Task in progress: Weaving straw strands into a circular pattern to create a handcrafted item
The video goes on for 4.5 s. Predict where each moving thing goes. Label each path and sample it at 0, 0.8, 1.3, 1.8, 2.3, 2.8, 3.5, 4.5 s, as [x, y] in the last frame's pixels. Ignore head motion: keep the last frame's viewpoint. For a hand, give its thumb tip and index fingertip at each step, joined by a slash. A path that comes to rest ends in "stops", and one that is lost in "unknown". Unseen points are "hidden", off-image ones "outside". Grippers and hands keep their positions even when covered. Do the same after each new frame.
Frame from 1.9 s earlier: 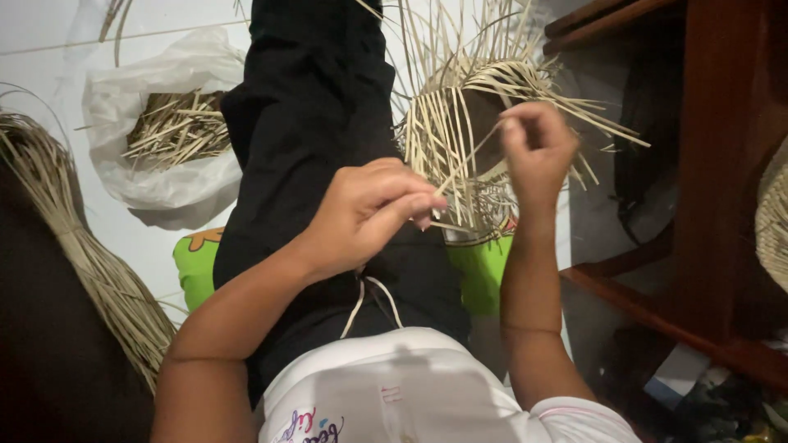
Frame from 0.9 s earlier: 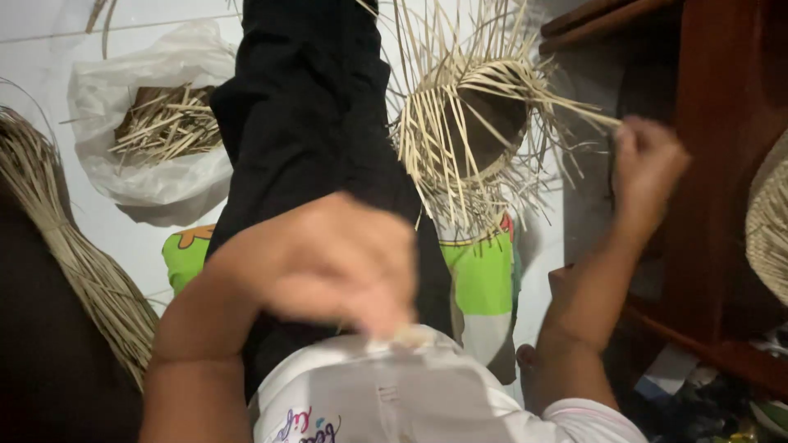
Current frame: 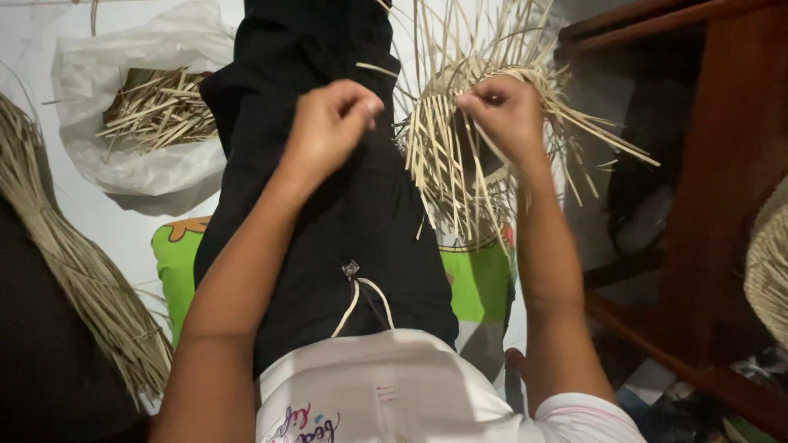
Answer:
partly woven circular straw piece: [483, 126] [483, 123] [481, 126] [487, 122] [483, 123] [483, 123] [496, 125] [502, 124]
left hand: [375, 105]/[379, 113] [396, 103]/[408, 93] [423, 95]/[425, 98] [418, 91]/[419, 100] [416, 98]/[417, 99] [424, 96]/[422, 85] [425, 90]/[431, 88] [435, 85]/[428, 95]
right hand: [463, 96]/[470, 105] [449, 114]/[451, 123] [466, 99]/[468, 104] [467, 115]/[462, 98] [429, 84]/[434, 89] [433, 56]/[432, 70] [442, 74]/[442, 85] [444, 90]/[455, 86]

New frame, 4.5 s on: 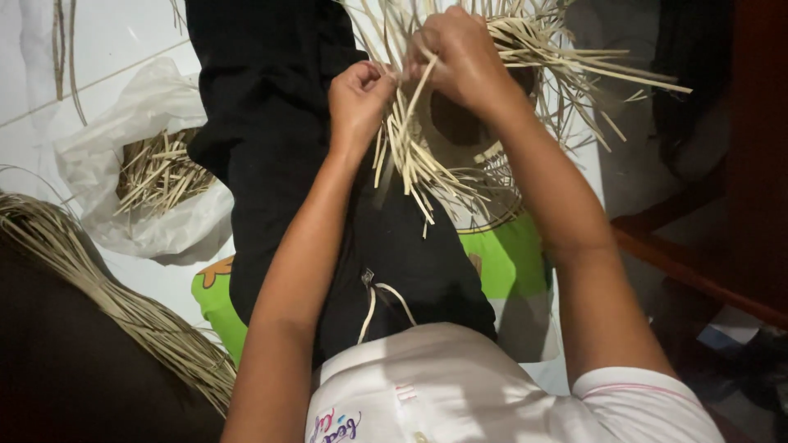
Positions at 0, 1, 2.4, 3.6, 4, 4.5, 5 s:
left hand: [394, 73]/[390, 86] [398, 65]/[390, 87] [408, 71]/[409, 83] [407, 75]/[412, 66] [409, 67]/[412, 76] [421, 63]/[405, 84] [418, 60]/[403, 71]
right hand: [402, 78]/[412, 71] [420, 74]/[415, 70] [556, 13]/[555, 13] [418, 47]/[416, 56] [424, 65]/[420, 73] [414, 32]/[420, 45] [425, 58]/[427, 69]

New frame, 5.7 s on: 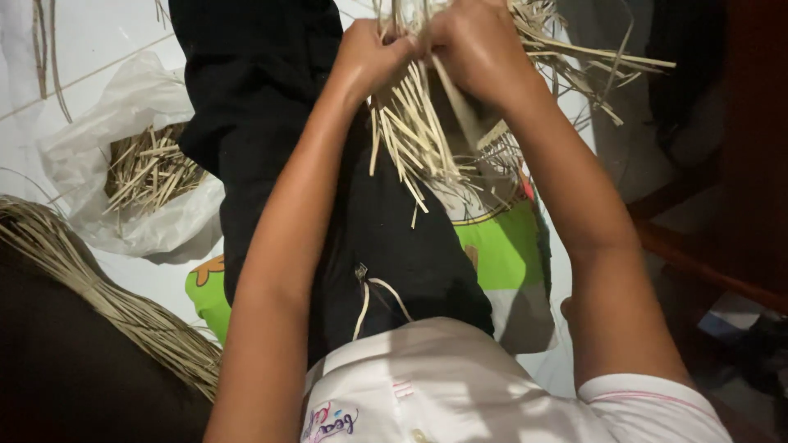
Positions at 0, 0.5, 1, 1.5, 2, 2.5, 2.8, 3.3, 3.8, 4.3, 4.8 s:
partly woven circular straw piece: [461, 81] [463, 80] [465, 79] [467, 81] [466, 83] [470, 85] [470, 88] [468, 87] [449, 93] stops
left hand: [413, 45]/[396, 55] [414, 38]/[397, 47] [413, 48]/[409, 39] [414, 36]/[419, 35] [425, 41]/[408, 28] [428, 49]/[410, 31] [424, 47]/[403, 31] [420, 47]/[410, 12] [333, 33]/[368, 60] [317, 99]/[322, 93] [333, 106]/[339, 89]
right hand: [433, 53]/[421, 49] [434, 58]/[427, 50] [449, 16]/[460, 9] [440, 43]/[446, 42] [462, 102]/[453, 99] [527, 191]/[526, 198] [516, 187]/[514, 206] [550, 62]/[545, 58] [387, 75]/[387, 65] [397, 67]/[393, 73] [397, 82]/[399, 90]

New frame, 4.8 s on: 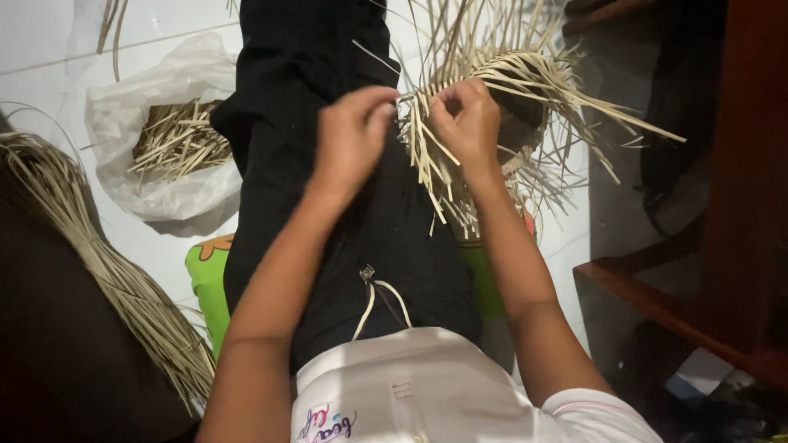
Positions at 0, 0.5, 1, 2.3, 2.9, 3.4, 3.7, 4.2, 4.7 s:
left hand: [388, 108]/[397, 95] [419, 85]/[424, 83] [417, 85]/[416, 89] [412, 85]/[414, 87] [414, 84]/[415, 89] [416, 86]/[423, 71] [417, 81]/[417, 81] [421, 78]/[429, 76] [430, 75]/[434, 72]
right hand: [441, 101]/[442, 109] [436, 82]/[450, 86] [576, 26]/[580, 7] [425, 91]/[422, 82] [416, 65]/[423, 69] [422, 59]/[429, 76] [433, 29]/[434, 34] [432, 66]/[431, 74] [442, 80]/[436, 84]

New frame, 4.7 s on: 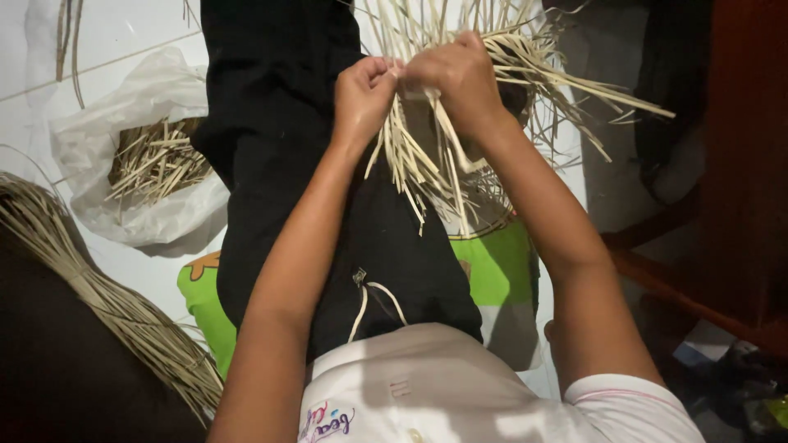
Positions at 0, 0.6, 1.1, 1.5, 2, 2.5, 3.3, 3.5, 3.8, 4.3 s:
partly woven circular straw piece: [465, 103] [468, 104] [469, 103] [465, 100] [463, 92] [472, 103] [476, 106] [477, 105] [478, 104] [480, 112]
left hand: [399, 70]/[403, 67] [405, 72]/[407, 73] [404, 70]/[404, 71] [407, 62]/[406, 75] [420, 57]/[409, 73] [419, 65]/[410, 77] [430, 56]/[423, 65] [435, 55]/[416, 69] [430, 63]/[399, 76] [427, 65]/[404, 75]
right hand: [410, 75]/[404, 81] [409, 87]/[407, 79] [416, 73]/[414, 76] [413, 88]/[412, 80] [423, 59]/[418, 58] [437, 29]/[444, 25] [435, 83]/[439, 91] [436, 85]/[440, 102] [485, 133]/[480, 130] [512, 185]/[498, 194]

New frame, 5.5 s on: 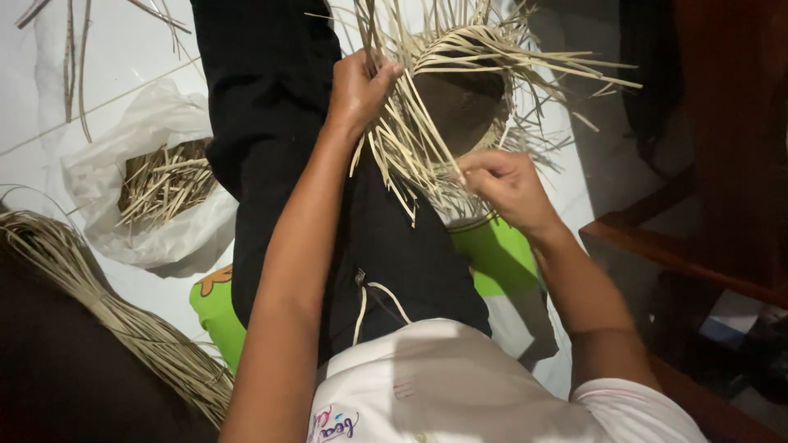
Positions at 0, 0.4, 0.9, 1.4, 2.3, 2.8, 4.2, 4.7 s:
partly woven circular straw piece: [453, 98] [452, 99] [438, 104] stops
left hand: [399, 65]/[383, 77] [372, 47]/[354, 54] [439, 183]/[431, 130] [374, 115]/[423, 140] [328, 128]/[337, 108] [252, 91]/[255, 76] [361, 82]/[368, 81] [358, 82]/[359, 85]
right hand: [468, 175]/[452, 172] [470, 159]/[451, 126] [426, 157]/[420, 128] [419, 160]/[407, 119] [417, 113]/[408, 109] [402, 92]/[402, 98] [368, 76]/[374, 75] [386, 58]/[397, 56]

